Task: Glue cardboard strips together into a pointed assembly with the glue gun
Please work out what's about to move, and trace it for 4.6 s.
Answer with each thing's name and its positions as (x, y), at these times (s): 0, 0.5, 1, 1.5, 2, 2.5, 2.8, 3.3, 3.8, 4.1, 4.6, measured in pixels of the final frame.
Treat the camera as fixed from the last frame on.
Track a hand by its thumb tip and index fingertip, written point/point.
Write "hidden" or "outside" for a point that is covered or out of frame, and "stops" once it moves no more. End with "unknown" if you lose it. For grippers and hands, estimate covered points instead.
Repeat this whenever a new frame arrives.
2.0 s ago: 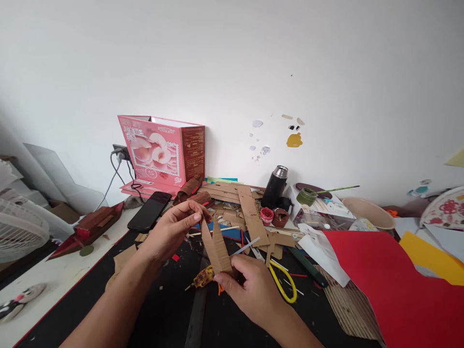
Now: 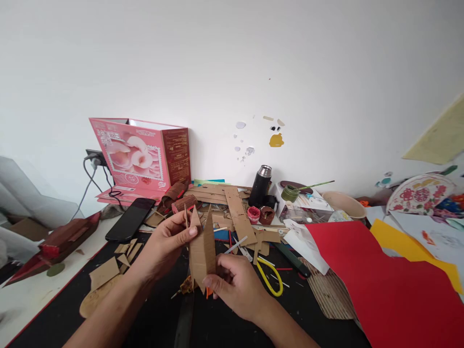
pointed cardboard strip assembly: (202, 251) (202, 258) (192, 239) (203, 235) (211, 238) (210, 239) (208, 244) (212, 243) (203, 242) (205, 246) (205, 250)
left hand: (199, 228)/(201, 223) (198, 245)/(220, 230) (196, 237)/(198, 221) (210, 236)/(205, 230) (210, 240)/(210, 234) (212, 241)/(211, 235) (218, 249)/(211, 240) (220, 251)/(212, 243) (216, 254)/(213, 241) (212, 260)/(211, 248) (213, 263)/(210, 254)
right hand: (198, 282)/(205, 283) (205, 277)/(210, 289) (216, 251)/(211, 260) (233, 235)/(226, 245) (231, 238)/(230, 237) (231, 236)/(229, 244) (234, 234)/(232, 239) (234, 236)/(232, 237) (237, 235)/(235, 236) (234, 238)/(230, 236) (233, 239)/(229, 238)

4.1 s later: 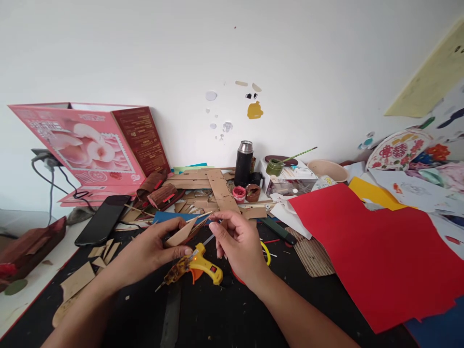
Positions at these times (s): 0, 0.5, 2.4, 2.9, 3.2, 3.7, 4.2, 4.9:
pointed cardboard strip assembly: (181, 235) (181, 238) hidden hidden hidden (175, 232) (199, 230) (214, 214)

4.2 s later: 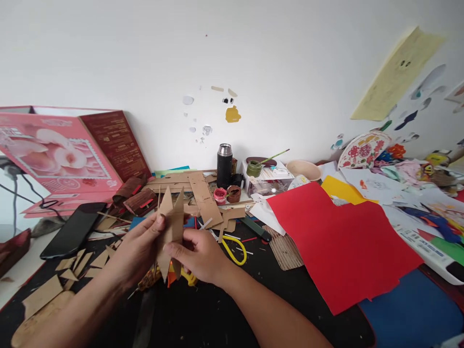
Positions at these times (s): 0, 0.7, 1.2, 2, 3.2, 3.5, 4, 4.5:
pointed cardboard strip assembly: (170, 234) (187, 217) (185, 216) (170, 220) (182, 213) (189, 218) (186, 221) (191, 219)
left hand: (167, 213)/(178, 213) (184, 227)/(189, 221) (182, 222)/(182, 224) unknown
right hand: (156, 249)/(172, 253) (179, 225)/(189, 237) (177, 217)/(184, 231) (158, 220)/(168, 230) (171, 213)/(183, 226) (179, 213)/(188, 227) (175, 232)/(187, 237) (180, 227)/(194, 238)

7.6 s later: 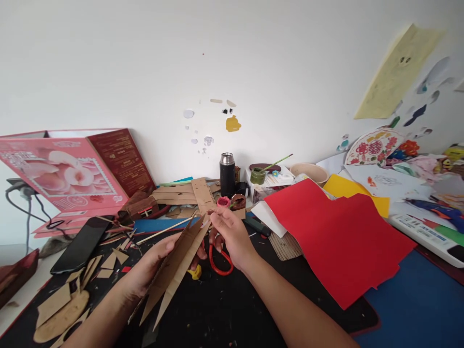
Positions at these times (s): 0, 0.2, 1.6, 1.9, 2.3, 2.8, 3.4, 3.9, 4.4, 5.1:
pointed cardboard strip assembly: (176, 266) (177, 269) (178, 270) (175, 272) (177, 266) (177, 267) (179, 231) (186, 232) (180, 226) (181, 228)
left hand: (181, 240)/(201, 251) (181, 243)/(203, 255) (183, 245)/(203, 259) (179, 243)/(200, 256) (177, 242)/(199, 241) (181, 245)/(200, 234) (189, 238)/(182, 213) (193, 240)/(189, 215) (185, 233)/(181, 209) (184, 231)/(181, 208)
right hand: (209, 213)/(207, 214) (204, 219)/(205, 219) (207, 215)/(208, 225) (218, 206)/(213, 219) (213, 210)/(212, 227) (217, 208)/(216, 219) (205, 217)/(208, 225) (204, 219)/(207, 226) (207, 215)/(207, 223) (195, 231)/(195, 227)

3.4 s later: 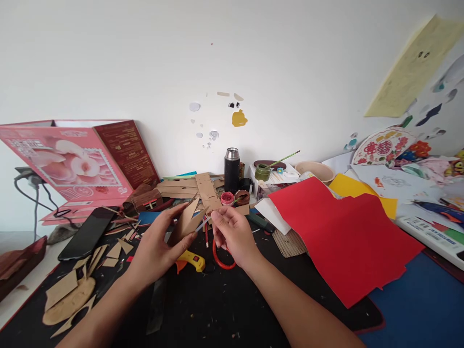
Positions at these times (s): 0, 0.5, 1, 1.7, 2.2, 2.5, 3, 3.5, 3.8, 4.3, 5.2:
pointed cardboard strip assembly: (184, 223) (191, 224) (185, 219) (186, 220) (159, 210) (160, 210) (148, 208) (139, 203) (144, 202) (147, 210) (158, 220)
yellow hot glue gun: (188, 259) (188, 259) (188, 259) (188, 259) (188, 259) (175, 256) (170, 258) (177, 230) (183, 224) (193, 219) (188, 221)
left hand: (194, 231)/(186, 206) (197, 233)/(194, 208) (190, 226)/(186, 202) (188, 223)/(187, 201) (168, 211)/(169, 209) (169, 212)/(172, 210) (160, 209)/(164, 207) (147, 204)/(148, 202) (155, 206)/(151, 207) (163, 212)/(156, 218) (171, 217)/(175, 207)
right hand: (211, 210)/(213, 219) (210, 212)/(212, 219) (213, 208)/(212, 216) (200, 223)/(200, 221) (189, 240)/(188, 239) (178, 268)/(188, 252) (183, 267)/(194, 256) (189, 237)/(198, 238) (191, 235)/(198, 239) (200, 229)/(206, 236) (203, 221)/(199, 232)

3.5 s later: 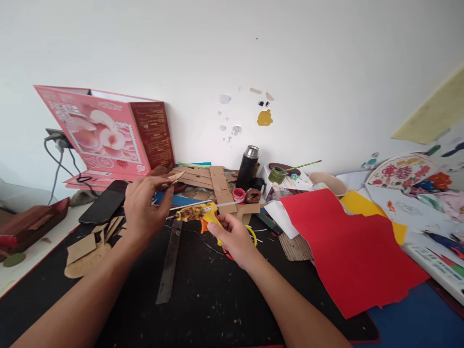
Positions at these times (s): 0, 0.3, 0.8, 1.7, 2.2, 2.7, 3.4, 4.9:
pointed cardboard strip assembly: (164, 183) (167, 183) (169, 191) (178, 202) (181, 208) (184, 214) (201, 214) (183, 194)
yellow hot glue gun: (204, 214) (220, 209) (231, 206) (224, 207) (230, 204) (238, 203) (240, 207) (248, 202)
left hand: (171, 185)/(172, 184) (176, 189)/(172, 189) (182, 196)/(176, 200) (190, 202)/(195, 192) (194, 206)/(197, 195) (205, 219)/(201, 209) (212, 219)/(200, 202) (192, 201)/(185, 192)
right hand: (206, 223)/(211, 226) (213, 221)/(214, 227) (222, 217)/(223, 225) (225, 211)/(217, 221) (229, 208)/(221, 222) (225, 210)/(222, 222) (221, 214)/(221, 227) (235, 204)/(219, 215)

